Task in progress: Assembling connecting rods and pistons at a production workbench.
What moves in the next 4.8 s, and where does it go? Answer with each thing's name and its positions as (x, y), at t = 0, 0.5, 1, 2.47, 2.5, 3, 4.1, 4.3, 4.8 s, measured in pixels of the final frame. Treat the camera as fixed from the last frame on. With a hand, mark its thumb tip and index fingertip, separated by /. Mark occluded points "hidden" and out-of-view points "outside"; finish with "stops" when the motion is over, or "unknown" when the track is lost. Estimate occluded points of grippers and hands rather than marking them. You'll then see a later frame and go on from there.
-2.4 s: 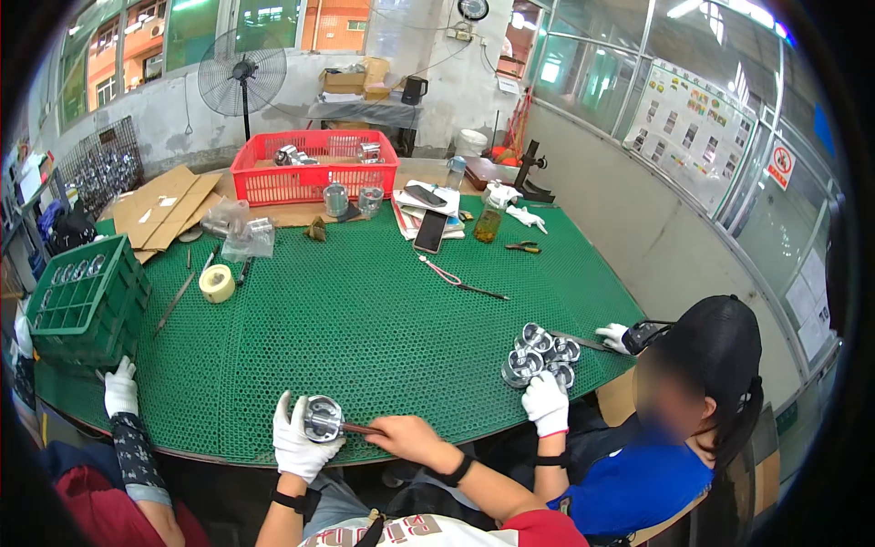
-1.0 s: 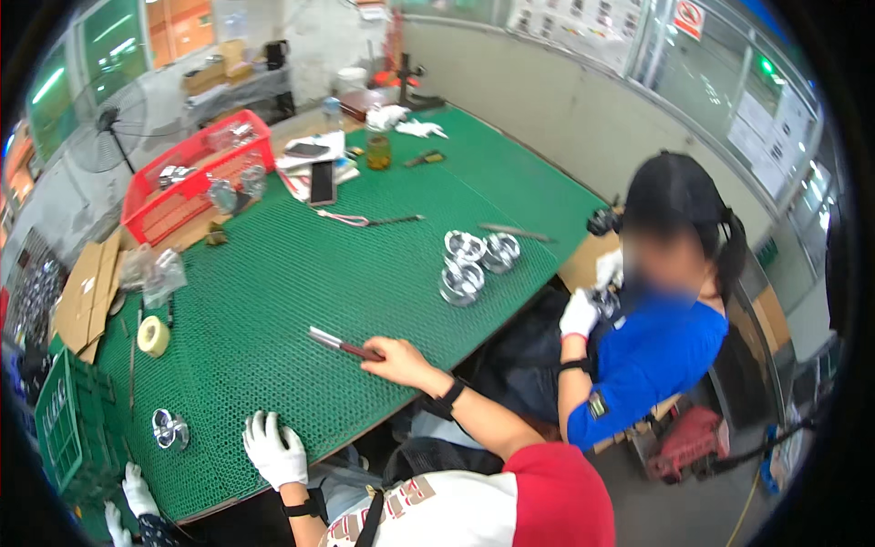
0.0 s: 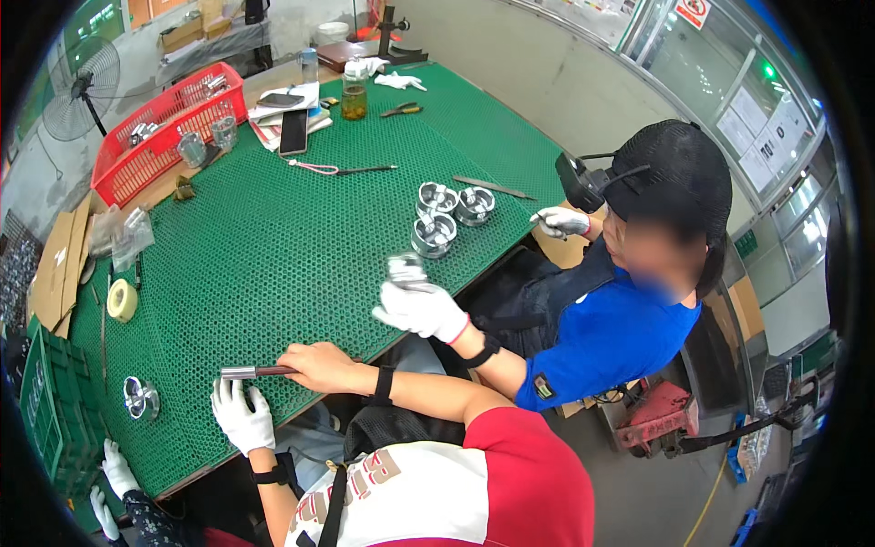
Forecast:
silver metal piston: (406, 269) (406, 269) (406, 269) (406, 269) (406, 269) (365, 315) (251, 387) (245, 394) (235, 378)
brown rod with silver tip: (279, 369) (283, 375) (283, 377) (301, 322) (313, 307) (442, 255) (341, 296) (338, 296) (279, 274)
left hand: (250, 392)/(234, 377) (250, 393)/(236, 381) (246, 391)/(234, 381) (283, 377)/(258, 352) (299, 369)/(271, 341) (348, 310)/(341, 292) (243, 365)/(251, 364) (229, 356)/(251, 368) (225, 352)/(236, 350)
right hand: (289, 376)/(281, 365) (292, 382)/(285, 372) (289, 383)/(286, 374) (310, 342)/(307, 325) (320, 326)/(317, 307) (424, 275)/(430, 261) (359, 315)/(353, 297) (359, 314)/(354, 297) (302, 301)/(288, 272)

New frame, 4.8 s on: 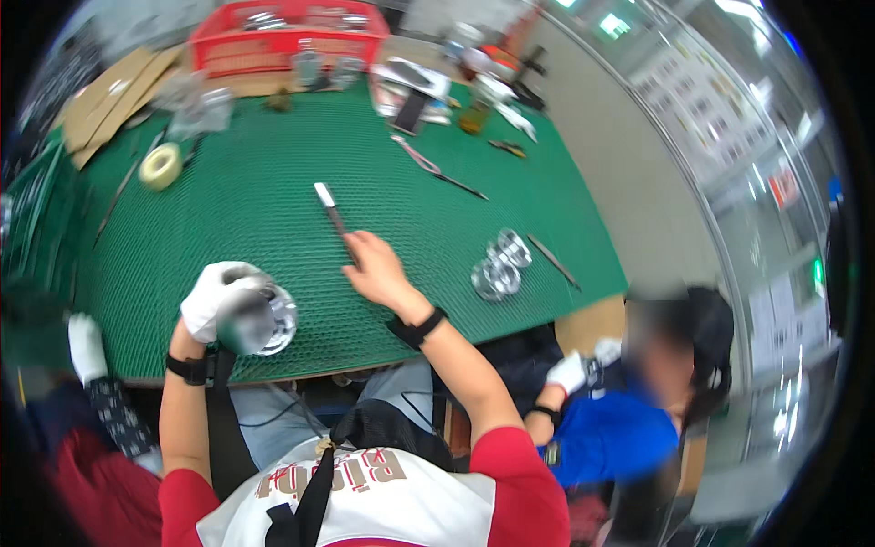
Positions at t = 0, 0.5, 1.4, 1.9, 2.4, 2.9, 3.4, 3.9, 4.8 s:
silver metal piston: (265, 319) (280, 282) (262, 282) (262, 282) (262, 282) (269, 293) (275, 302) stops
flat metal file: (118, 196) (118, 196) (118, 196) (133, 185) (178, 176) (405, 258) (330, 321) (312, 318) (310, 308)
left hand: (259, 282)/(267, 284) (283, 303)/(258, 245) (179, 273)/(165, 243) (128, 220)/(126, 218) (176, 236)/(180, 228) (330, 302)/(285, 256) (293, 320)/(275, 307) (287, 316)/(272, 314) (294, 318)/(277, 314)
right hand: (346, 268)/(348, 234) (457, 188)/(459, 178) (320, 241)/(311, 220) (380, 315)/(378, 298) (326, 305)/(321, 275) (408, 280)/(399, 264) (353, 349)/(343, 326) (340, 344)/(327, 324) (343, 341)/(327, 320)

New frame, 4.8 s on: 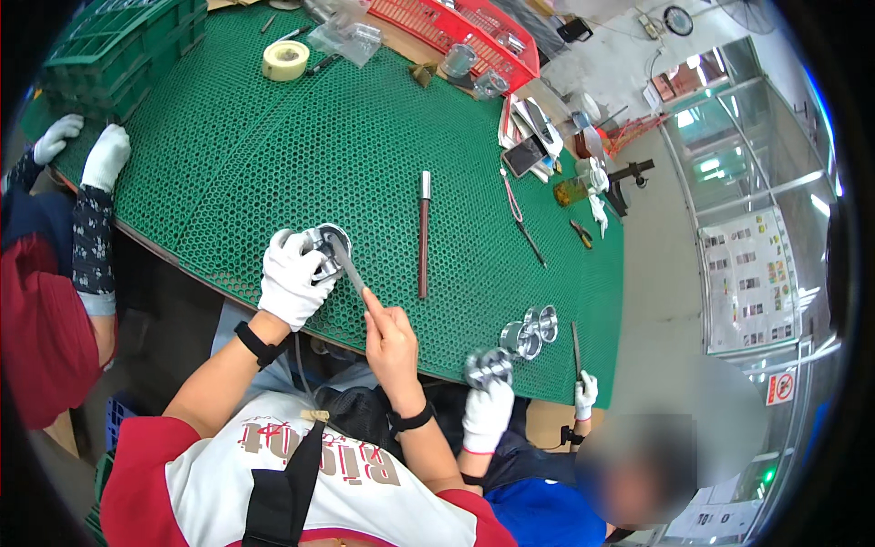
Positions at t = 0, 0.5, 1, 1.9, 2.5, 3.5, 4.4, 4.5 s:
silver metal piston: (328, 250) (331, 252) (334, 252) (330, 250) (329, 250) (308, 269) stops
flat metal file: (355, 278) (354, 287) (360, 302) (356, 284) (368, 286) (338, 276) (391, 269) (394, 263)
left hand: (331, 276)/(318, 264) (332, 278)/(325, 263) (334, 278)/(325, 267) (332, 276)/(323, 263) (333, 272)/(320, 263) (306, 262)/(299, 261) (294, 248)/(297, 231) (296, 250)/(300, 232)
right hand: (366, 322)/(364, 296) (374, 328)/(374, 301) (380, 340)/(378, 315) (373, 322)/(373, 297) (378, 323)/(379, 296) (359, 318)/(354, 289) (368, 297)/(382, 272) (362, 292)/(377, 268)

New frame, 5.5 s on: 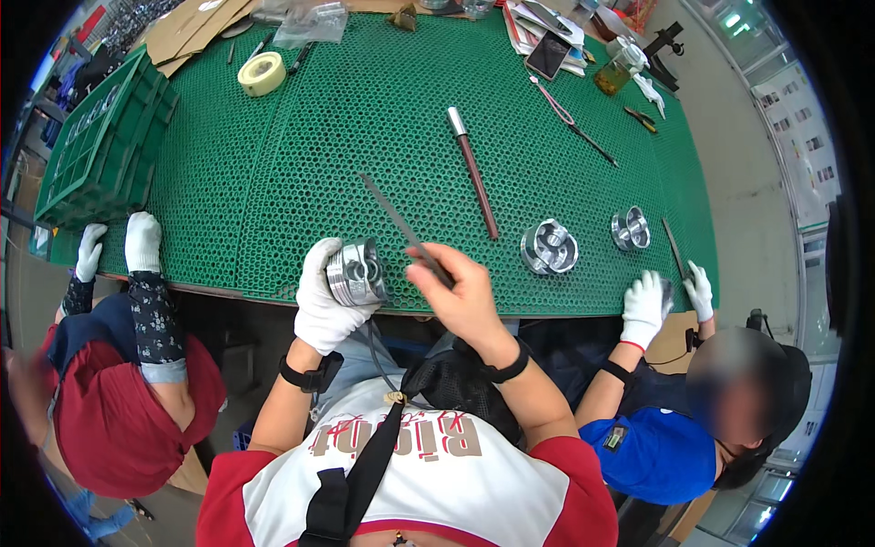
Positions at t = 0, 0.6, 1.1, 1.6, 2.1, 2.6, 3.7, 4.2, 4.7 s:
silver metal piston: (355, 272) (336, 270) (326, 266) (329, 262) (351, 265) (353, 259) (358, 258) (365, 253) (365, 252)
flat metal file: (409, 232) (406, 286) (367, 277) (373, 284) (404, 279) (403, 279) (426, 260) (421, 286) (424, 284)
left hand: (382, 298)/(337, 243) (354, 305)/(329, 236) (347, 310)/(312, 234) (349, 304)/(317, 233) (372, 297)/(341, 230) (380, 282)/(342, 229) (380, 285)/(350, 227) (381, 287)/(363, 225) (380, 286)/(363, 226)
right hand: (410, 274)/(414, 254) (430, 307)/(435, 289) (394, 298)/(397, 283) (397, 302)/(399, 286) (425, 297)/(429, 283) (423, 300)/(427, 285) (441, 284)/(447, 271) (439, 296)/(450, 292) (440, 296)/(451, 294)

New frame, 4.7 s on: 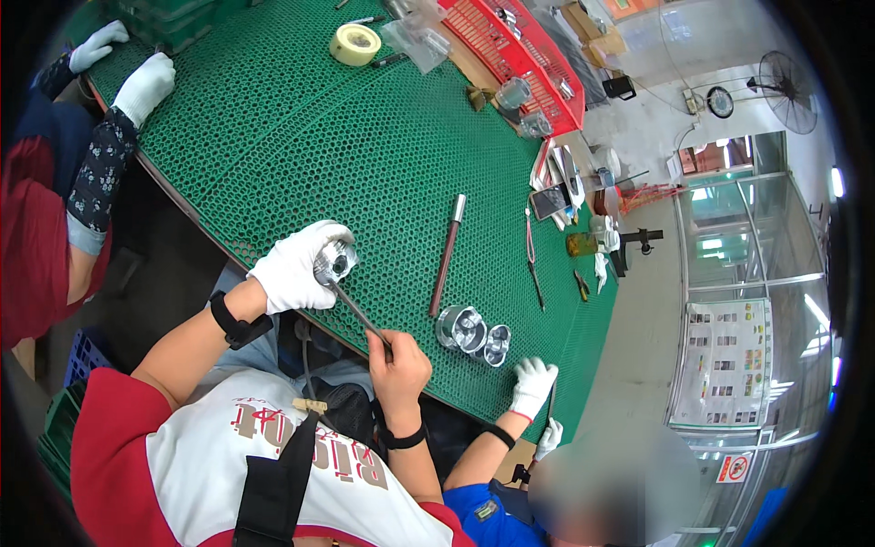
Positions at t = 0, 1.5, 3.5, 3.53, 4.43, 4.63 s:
silver metal piston: (335, 261) (334, 261) (320, 249) (318, 248) (311, 267) (308, 261)
flat metal file: (362, 317) (362, 319) (377, 267) (382, 262) (352, 319) (336, 313)
left hand: (329, 297)/(348, 240) (329, 297)/(345, 245) (311, 261)/(345, 227) (313, 260)/(345, 224) (300, 289)/(321, 233) (303, 283)/(310, 223)
right hand: (370, 334)/(381, 338) (375, 336)/(385, 340) (385, 281)/(395, 283) (390, 282)/(400, 282) (353, 343)/(365, 317) (344, 342)/(351, 317)

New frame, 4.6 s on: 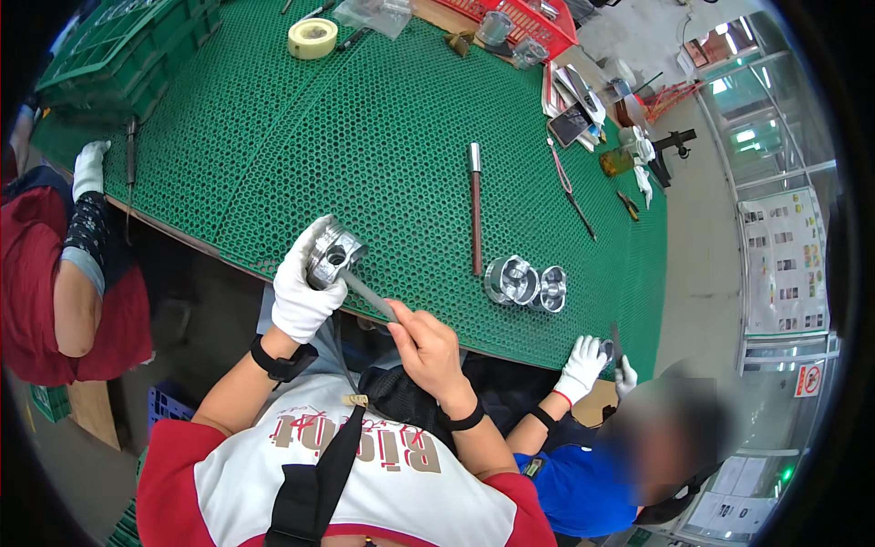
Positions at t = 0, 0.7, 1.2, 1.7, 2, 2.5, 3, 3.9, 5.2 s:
silver metal piston: (335, 257) (325, 250) (344, 254) (350, 257) (351, 257) (353, 259) (353, 258) (356, 260) (343, 265)
flat metal file: (376, 299) (361, 291) (384, 303) (388, 305) (387, 303) (388, 307) (387, 307) (394, 306) (408, 288)
left hand: (337, 279)/(326, 220) (327, 269)/(307, 215) (340, 277)/(340, 220) (343, 281)/(350, 223) (346, 279)/(350, 225) (349, 282)/(353, 228) (351, 282)/(352, 228) (355, 281)/(355, 228) (326, 266)/(352, 230)
right hand: (392, 326)/(392, 300) (374, 310)/(373, 292) (406, 323)/(406, 303) (412, 325)/(411, 305) (411, 325)/(413, 306) (409, 327)/(410, 310) (408, 328)/(409, 311) (412, 330)/(413, 321) (435, 313)/(433, 287)

